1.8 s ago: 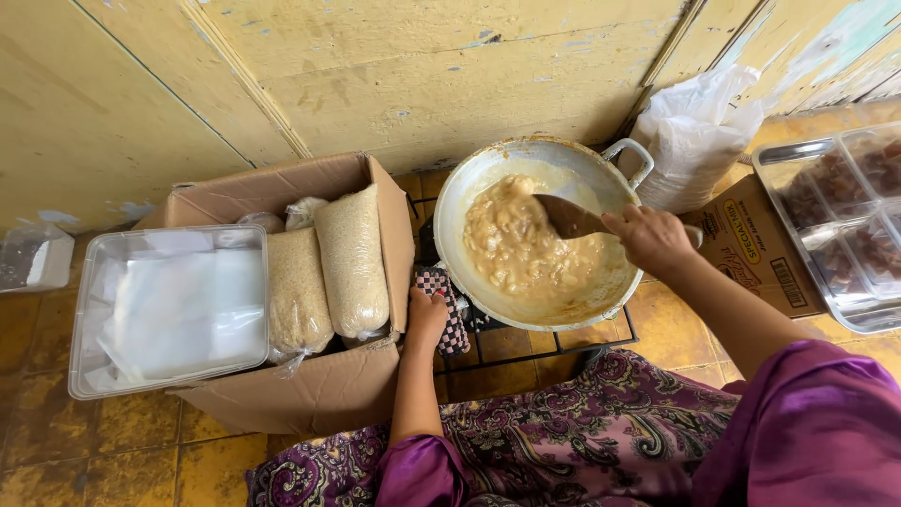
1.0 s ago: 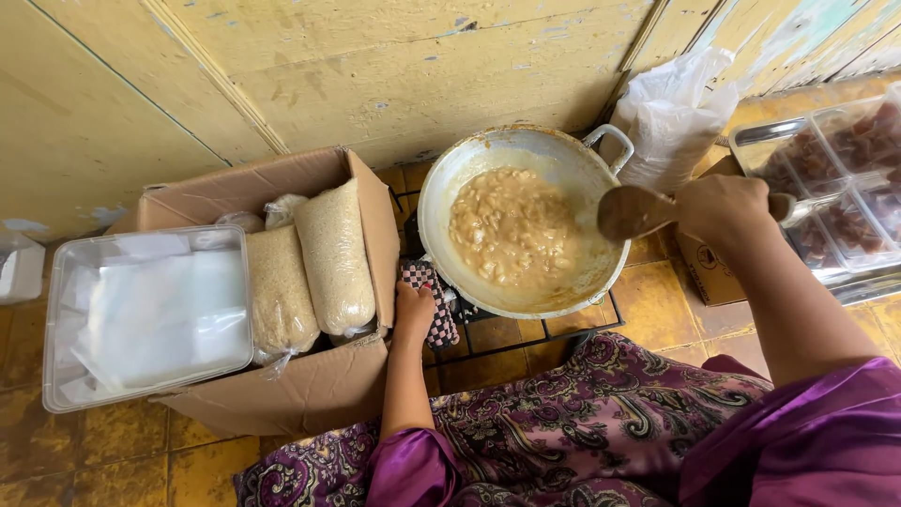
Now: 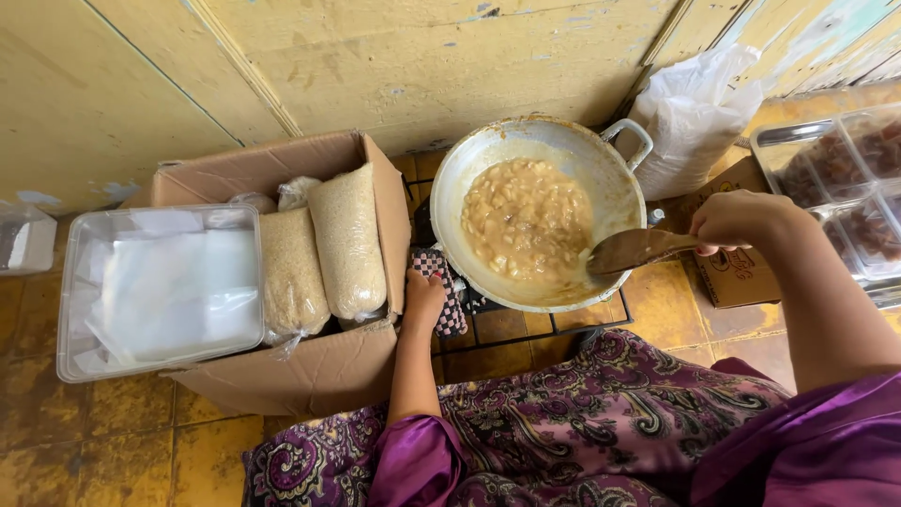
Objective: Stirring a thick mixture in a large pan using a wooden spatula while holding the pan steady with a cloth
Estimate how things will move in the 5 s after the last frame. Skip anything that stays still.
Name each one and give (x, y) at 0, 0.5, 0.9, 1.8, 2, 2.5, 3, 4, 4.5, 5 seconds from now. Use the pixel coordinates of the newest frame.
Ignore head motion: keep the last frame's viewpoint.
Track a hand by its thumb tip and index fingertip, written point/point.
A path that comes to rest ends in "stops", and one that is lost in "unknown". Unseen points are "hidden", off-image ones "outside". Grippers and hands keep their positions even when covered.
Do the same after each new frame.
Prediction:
wooden spatula: (657, 245) (643, 236) (638, 260) (619, 245) (630, 249) (620, 250) (626, 244) (659, 215) (627, 193) (623, 173)
right hand: (713, 249)/(702, 254) (697, 243)/(678, 244) (696, 248)/(691, 260) (664, 234)/(657, 239) (680, 231)/(678, 240) (657, 242)/(671, 232) (665, 233)/(670, 240) (670, 203)/(701, 206) (650, 204)/(648, 204) (644, 196)/(639, 186)

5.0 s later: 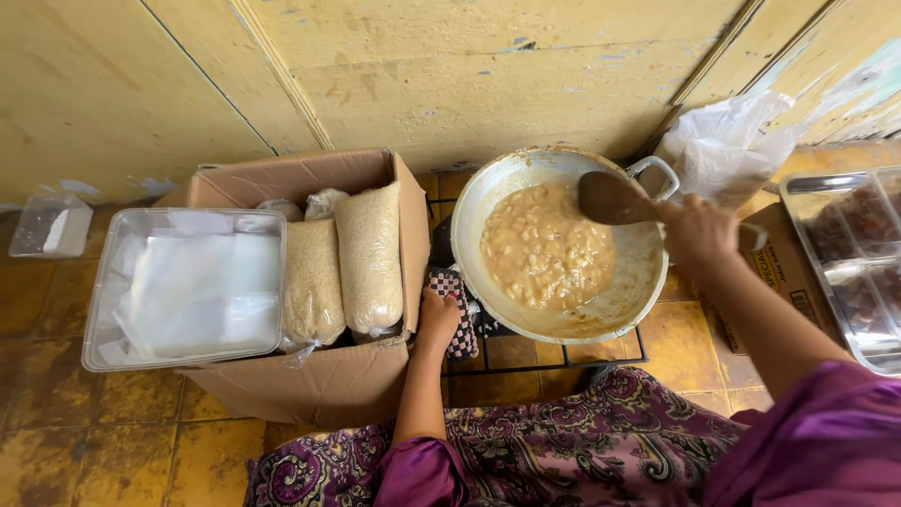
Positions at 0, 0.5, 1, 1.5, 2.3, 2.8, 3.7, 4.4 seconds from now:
wooden spatula: (648, 208) (582, 190) (681, 208) (687, 231) (631, 271) (622, 294) (603, 287) (559, 266)
right hand: (668, 233)/(663, 222) (606, 194)/(589, 180) (711, 213)/(704, 210) (712, 236)/(714, 238) (645, 285)/(640, 275) (654, 309)/(643, 305) (645, 304)/(640, 304) (571, 283)/(573, 284)

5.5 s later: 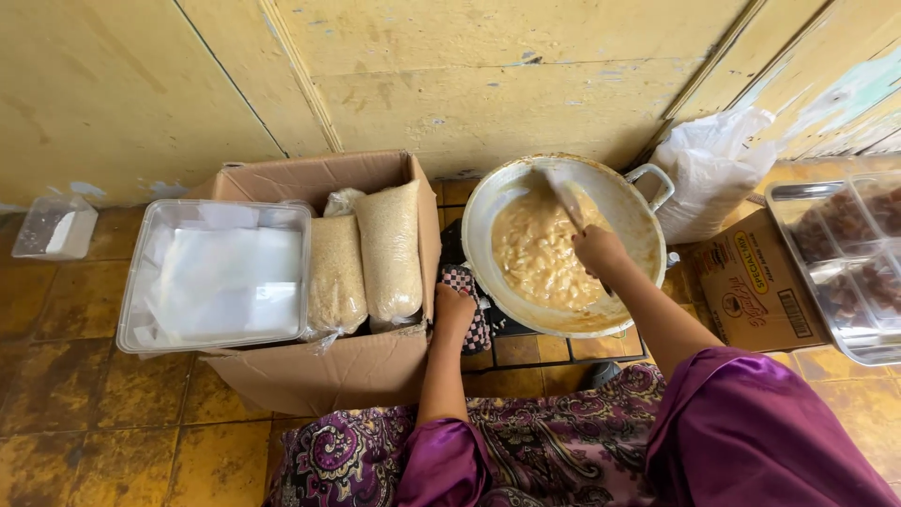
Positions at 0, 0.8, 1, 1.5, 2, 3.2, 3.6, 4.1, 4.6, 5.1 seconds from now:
wooden spatula: (577, 223) (627, 245) (681, 250) (631, 248) (628, 257) (688, 265) (643, 244) (651, 238) (640, 251) (635, 264)
right hand: (574, 237)/(579, 246) (644, 254)/(648, 251) (720, 262)/(715, 265) (654, 267)/(651, 250) (644, 273)/(650, 267) (715, 271)/(717, 281) (682, 251)/(657, 250) (683, 238)/(673, 249) (658, 267)/(657, 254) (644, 277)/(643, 267)

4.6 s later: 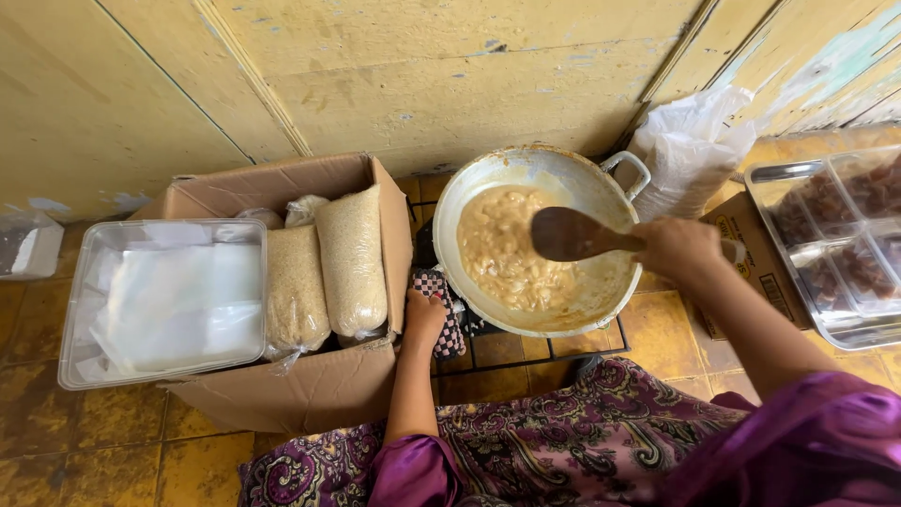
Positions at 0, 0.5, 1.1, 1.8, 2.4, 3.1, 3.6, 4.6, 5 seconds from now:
wooden spatula: (615, 241) (610, 254) (580, 276) (654, 272) (580, 268) (545, 272) (507, 239) (597, 234) (655, 250)
right hand: (634, 257)/(633, 243) (620, 268)/(620, 257) (598, 292)/(599, 285) (700, 277)/(701, 278) (616, 286)/(614, 286) (553, 294)/(554, 299) (508, 258)/(508, 263) (615, 254)/(620, 246) (674, 257)/(679, 263)

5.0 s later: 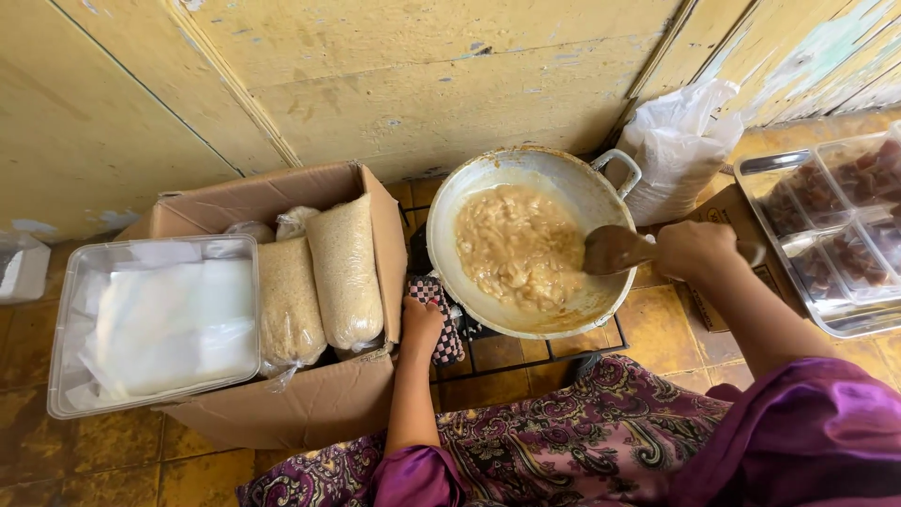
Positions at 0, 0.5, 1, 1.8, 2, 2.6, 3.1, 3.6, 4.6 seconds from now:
wooden spatula: (646, 251) (654, 245) (613, 238) (570, 256) (580, 243) (574, 242) (567, 255) (576, 253) (598, 234)
right hand: (665, 257)/(670, 262) (685, 252)/(685, 254) (635, 252)/(636, 242) (603, 272)/(602, 270) (608, 261)/(606, 260) (603, 254)/(593, 246) (595, 265)/(584, 261) (604, 267)/(591, 264) (626, 253)/(615, 239)

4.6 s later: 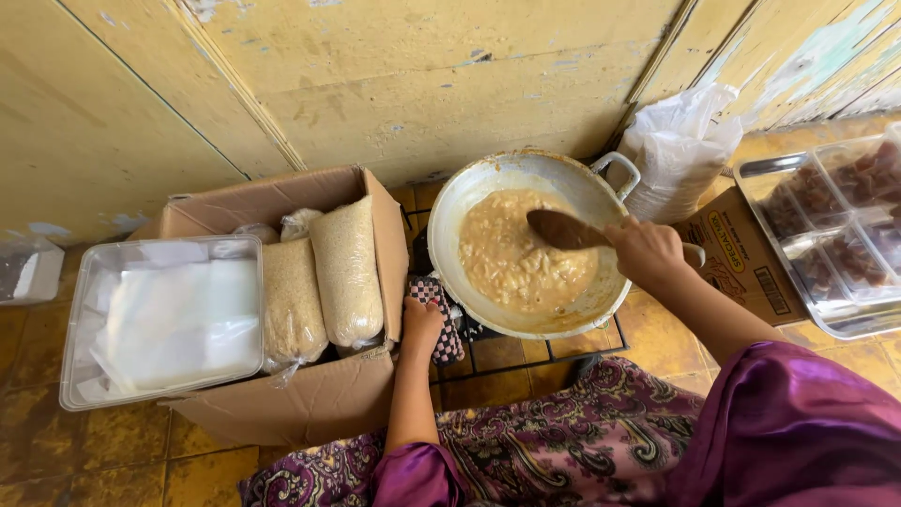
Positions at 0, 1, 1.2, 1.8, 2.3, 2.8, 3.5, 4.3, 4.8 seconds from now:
wooden spatula: (597, 237) (585, 266) (582, 259) (566, 275) (581, 259) (604, 248) (604, 255) (588, 210) (566, 221)
right hand: (624, 256)/(614, 242) (611, 275)/(598, 270) (613, 273)/(599, 265) (596, 291)/(581, 280) (609, 277)/(597, 264) (634, 259)/(617, 253) (628, 260)/(613, 259) (618, 232)/(605, 217) (598, 245)/(580, 223)

